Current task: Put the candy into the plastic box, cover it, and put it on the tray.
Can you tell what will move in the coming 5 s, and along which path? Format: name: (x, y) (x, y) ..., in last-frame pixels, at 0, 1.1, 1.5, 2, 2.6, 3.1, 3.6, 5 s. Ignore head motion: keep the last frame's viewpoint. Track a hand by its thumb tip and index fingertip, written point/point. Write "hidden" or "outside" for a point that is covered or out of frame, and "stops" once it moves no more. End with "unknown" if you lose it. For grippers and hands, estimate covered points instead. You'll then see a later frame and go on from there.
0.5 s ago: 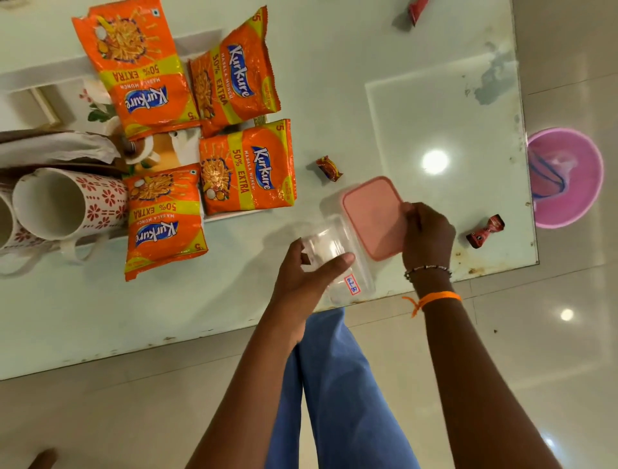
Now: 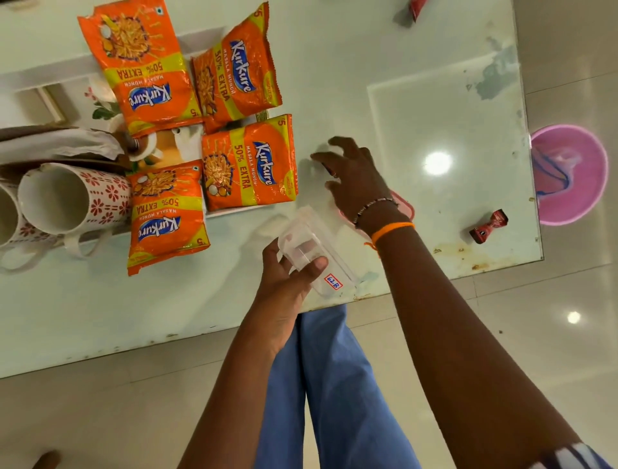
clear plastic box: (317, 253) (398, 182) (391, 143) (369, 127) (349, 170) (292, 249) (151, 318) (26, 303)
pink plastic lid: (379, 210) (379, 210) (379, 210) (379, 210) (379, 210) (376, 222) (210, 272) (60, 286)
gold and brown wrapped candy: (330, 168) (416, 189) (411, 142) (390, 114) (359, 170) (292, 269) hidden hidden
red wrapped candy: (489, 226) (483, 192) (392, 125) (367, 102) (341, 145) (279, 230) hidden hidden
long red wrapped candy: (417, 7) (417, 7) (417, 7) (421, 0) (346, 188) (290, 267) hidden hidden
left hand: (325, 264)/(302, 229) (371, 169)/(396, 169) (365, 132)/(388, 130) (347, 115)/(358, 106) (318, 164)/(336, 153) (254, 247)/(287, 226) (112, 330)/(170, 278) outside
right hand: (333, 179)/(314, 155) (472, 193)/(462, 178) (468, 118)/(447, 112) (414, 40)/(411, 1) (422, 163)/(408, 139) (346, 236)/(379, 188) (198, 324)/(213, 313) (42, 236)/(40, 264)

